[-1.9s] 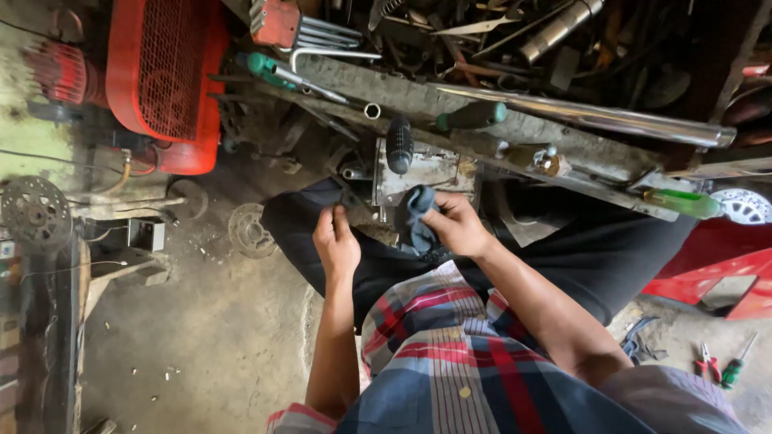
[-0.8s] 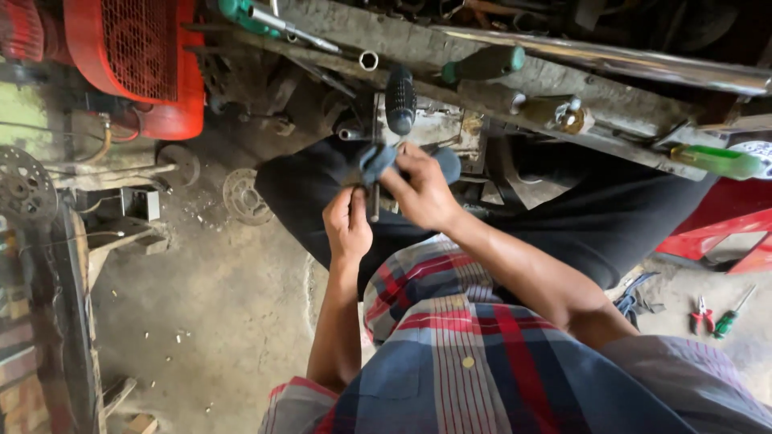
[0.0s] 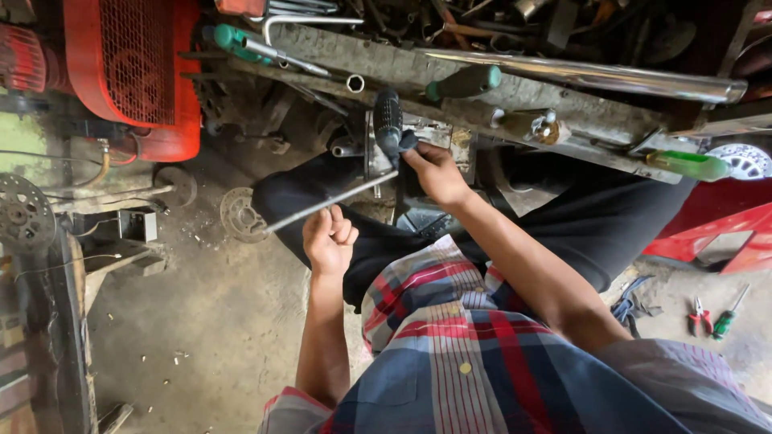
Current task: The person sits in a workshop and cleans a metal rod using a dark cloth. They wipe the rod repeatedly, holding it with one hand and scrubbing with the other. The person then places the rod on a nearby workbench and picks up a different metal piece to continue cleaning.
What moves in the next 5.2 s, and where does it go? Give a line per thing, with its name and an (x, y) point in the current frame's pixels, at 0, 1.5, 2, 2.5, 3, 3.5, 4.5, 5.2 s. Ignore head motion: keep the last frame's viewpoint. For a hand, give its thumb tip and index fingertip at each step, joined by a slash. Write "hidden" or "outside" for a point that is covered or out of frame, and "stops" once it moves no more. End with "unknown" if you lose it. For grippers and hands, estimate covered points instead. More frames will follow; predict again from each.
dark blue-grey cloth: (408, 154) (411, 166) (394, 182) (392, 176) (414, 182) (411, 205) (399, 203) (374, 194)
T-shaped metal rod: (332, 201) (366, 197) (372, 192) (382, 206) (354, 184) (350, 173) (334, 174) (329, 178)
left hand: (322, 212)/(330, 221) (353, 205)/(356, 206) (371, 206)/(370, 204) (368, 215)/(368, 210) (346, 194)/(355, 204) (348, 189)/(351, 187) (340, 194)/(341, 194) (341, 200)/(345, 200)
right hand: (406, 152)/(401, 162) (413, 178)/(419, 165) (401, 192)/(395, 186) (399, 177)/(393, 168) (431, 164)/(408, 168) (418, 198)/(401, 200) (410, 207)/(394, 200) (386, 208)/(372, 202)

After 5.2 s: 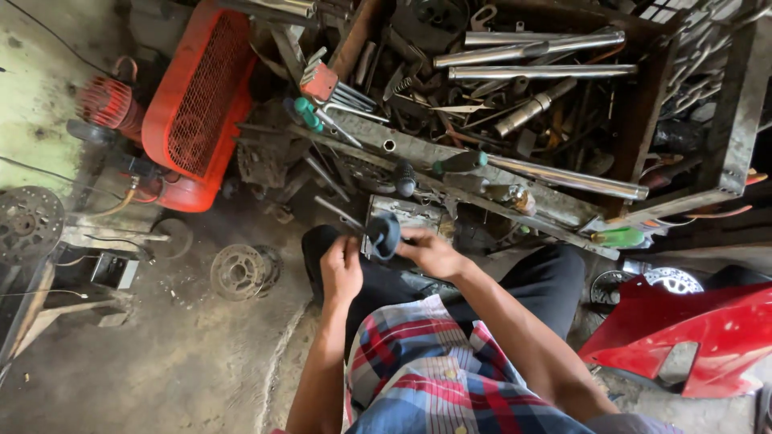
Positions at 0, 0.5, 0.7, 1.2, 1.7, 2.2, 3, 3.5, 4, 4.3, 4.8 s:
dark blue-grey cloth: (382, 235) (394, 235) (396, 241) (408, 257) (418, 252) (430, 252) (427, 254) (413, 247) (392, 242) (407, 245) (408, 246)
T-shaped metal rod: (346, 218) (366, 220) (357, 217) (385, 229) (375, 230) (379, 223) (383, 224) (374, 218) (360, 218) (363, 214) (377, 210)
left hand: (353, 238)/(355, 240) (378, 248)/(381, 250) (365, 239)/(367, 240) (389, 251)/(390, 248) (380, 245)/(380, 249) (385, 239)/(384, 248) (385, 238)/(384, 243) (375, 234)/(376, 237) (363, 238)/(364, 235) (363, 230)/(364, 231) (375, 235)/(376, 232)
right hand: (392, 248)/(380, 242) (401, 244)/(390, 241) (404, 247)/(393, 247) (413, 253)/(408, 252) (424, 259)/(427, 260) (434, 248)/(428, 248) (431, 250)/(427, 257) (412, 246)/(420, 257) (388, 246)/(397, 249) (403, 246)/(414, 255) (409, 244)/(414, 252)

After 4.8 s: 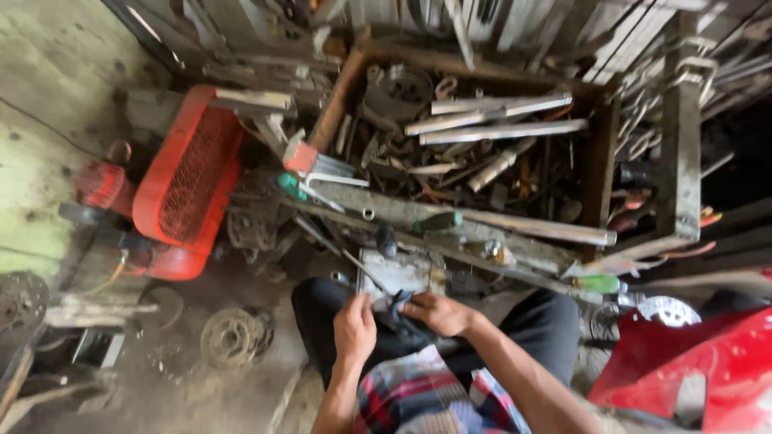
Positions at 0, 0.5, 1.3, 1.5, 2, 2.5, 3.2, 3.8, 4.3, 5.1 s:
dark blue-grey cloth: (401, 309) (413, 310) (411, 306) (410, 305) (408, 306) (412, 306) (429, 294) (407, 290) (412, 278) (378, 266)
T-shaped metal rod: (368, 275) (366, 278) (356, 278) (355, 278) (345, 290) (350, 286) (336, 287) (351, 284) (349, 290) (337, 273)
left hand: (367, 300)/(368, 297) (361, 291)/(360, 294) (357, 290)/(356, 290) (360, 292)/(350, 290) (369, 295)/(371, 292) (375, 294)/(375, 290) (355, 287)/(354, 281) (356, 287)/(356, 281) (356, 300)/(360, 293) (346, 279)/(347, 272)
right hand: (402, 307)/(407, 314) (415, 308)/(411, 315) (412, 318)/(414, 316) (406, 322)/(408, 317) (416, 322)/(420, 318) (420, 322)/(427, 317) (430, 283)/(421, 284) (406, 295)/(400, 292) (434, 264)/(409, 262) (383, 319)/(390, 273)

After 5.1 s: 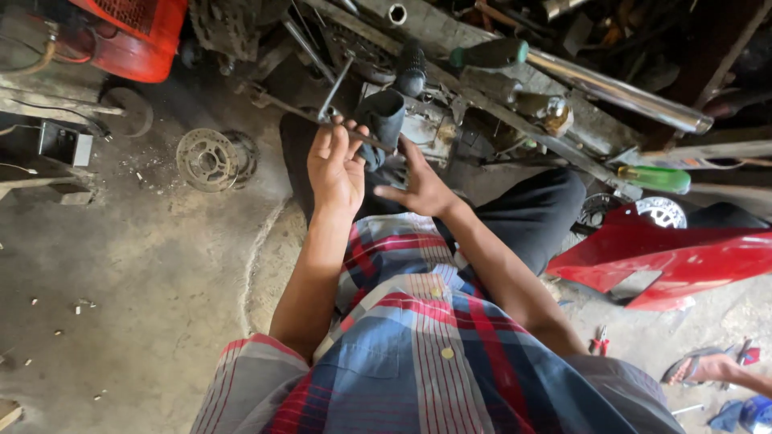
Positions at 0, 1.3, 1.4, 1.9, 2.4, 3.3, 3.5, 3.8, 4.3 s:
dark blue-grey cloth: (381, 123) (405, 146) (400, 150) (401, 159) (405, 162) (403, 166) stops
T-shaped metal rod: (328, 122) (317, 125) (329, 121) (332, 117) (309, 123) (354, 146) (356, 150) (350, 146) (347, 148)
left hand: (340, 132)/(340, 123) (341, 135)/(339, 125) (351, 137)/(348, 128) (356, 135)/(355, 123) (336, 133)/(333, 120) (367, 145)/(367, 133) (362, 145)/(361, 132) stops
right hand: (378, 188)/(394, 134) (427, 144)/(414, 138) (430, 150)/(414, 145) (408, 161)/(396, 146) (401, 165)/(397, 139) (400, 161)/(397, 133) (397, 165)/(394, 136) (398, 164)/(393, 139) (396, 169)/(391, 146)

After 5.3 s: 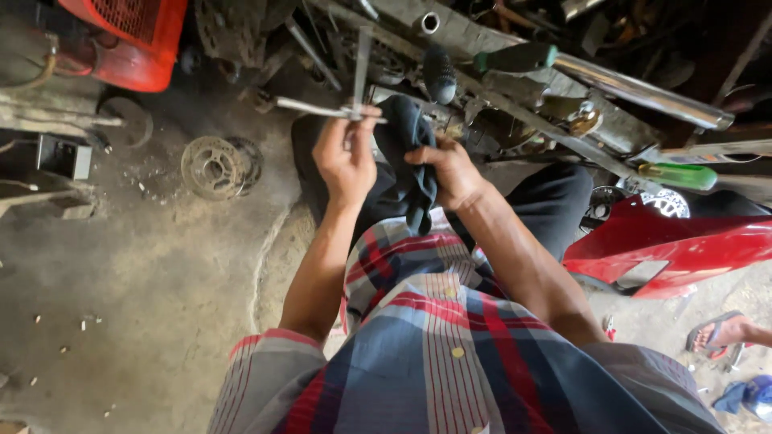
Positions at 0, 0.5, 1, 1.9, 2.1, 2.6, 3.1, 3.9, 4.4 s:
dark blue-grey cloth: (410, 157) (412, 161) (429, 132) (409, 128) (398, 165) (391, 164) (398, 156) (461, 164) (456, 169)
T-shaped metal rod: (350, 113) (360, 123) (350, 100) (368, 136) (354, 140) (350, 149) (358, 148) (398, 162) (439, 175)
left hand: (372, 121)/(370, 108) (376, 129)/(372, 111) (371, 121)/(369, 111) (361, 137)/(363, 128) (354, 141)/(357, 133) (348, 150)/(347, 141) (364, 152)/(360, 147) (400, 216)/(401, 199) (461, 224)/(440, 213)
right hand: (409, 156)/(401, 141) (409, 160)/(403, 144) (426, 161)/(423, 136) (400, 148)/(409, 148) (415, 160)/(403, 151) (387, 163)/(391, 160) (396, 175)/(412, 170) (462, 184)/(468, 175) (456, 190)/(467, 175)

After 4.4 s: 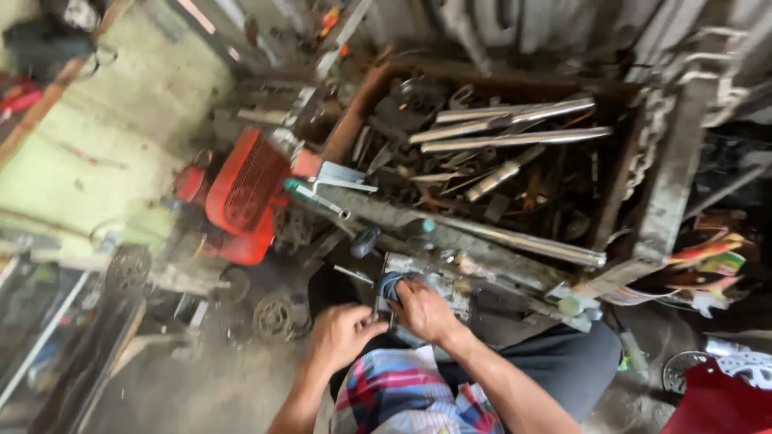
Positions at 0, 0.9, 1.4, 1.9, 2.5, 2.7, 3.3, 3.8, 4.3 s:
dark blue-grey cloth: (391, 288) (379, 302) (338, 325) (355, 294) (353, 294) (353, 293) (379, 305) (360, 299) (368, 310)
T-shaped metal rod: (368, 289) (350, 306) (315, 336) (322, 296) (337, 291) (340, 280) (329, 272) (331, 266) (320, 266)
left hand: (384, 325)/(373, 318) (369, 349)/(371, 342) (332, 295)/(335, 287) (343, 327)/(345, 331) (339, 299)/(349, 296) (350, 304)/(344, 314) (325, 279)/(329, 286) (322, 274)/(327, 282) (317, 273)/(314, 274)
right hand: (392, 303)/(400, 293) (380, 312)/(388, 302) (353, 343)/(355, 330) (356, 310)/(366, 301) (353, 306)/(365, 301) (352, 297)/(361, 295) (384, 295)/(377, 298) (361, 308)/(360, 306) (365, 303)/(367, 305)

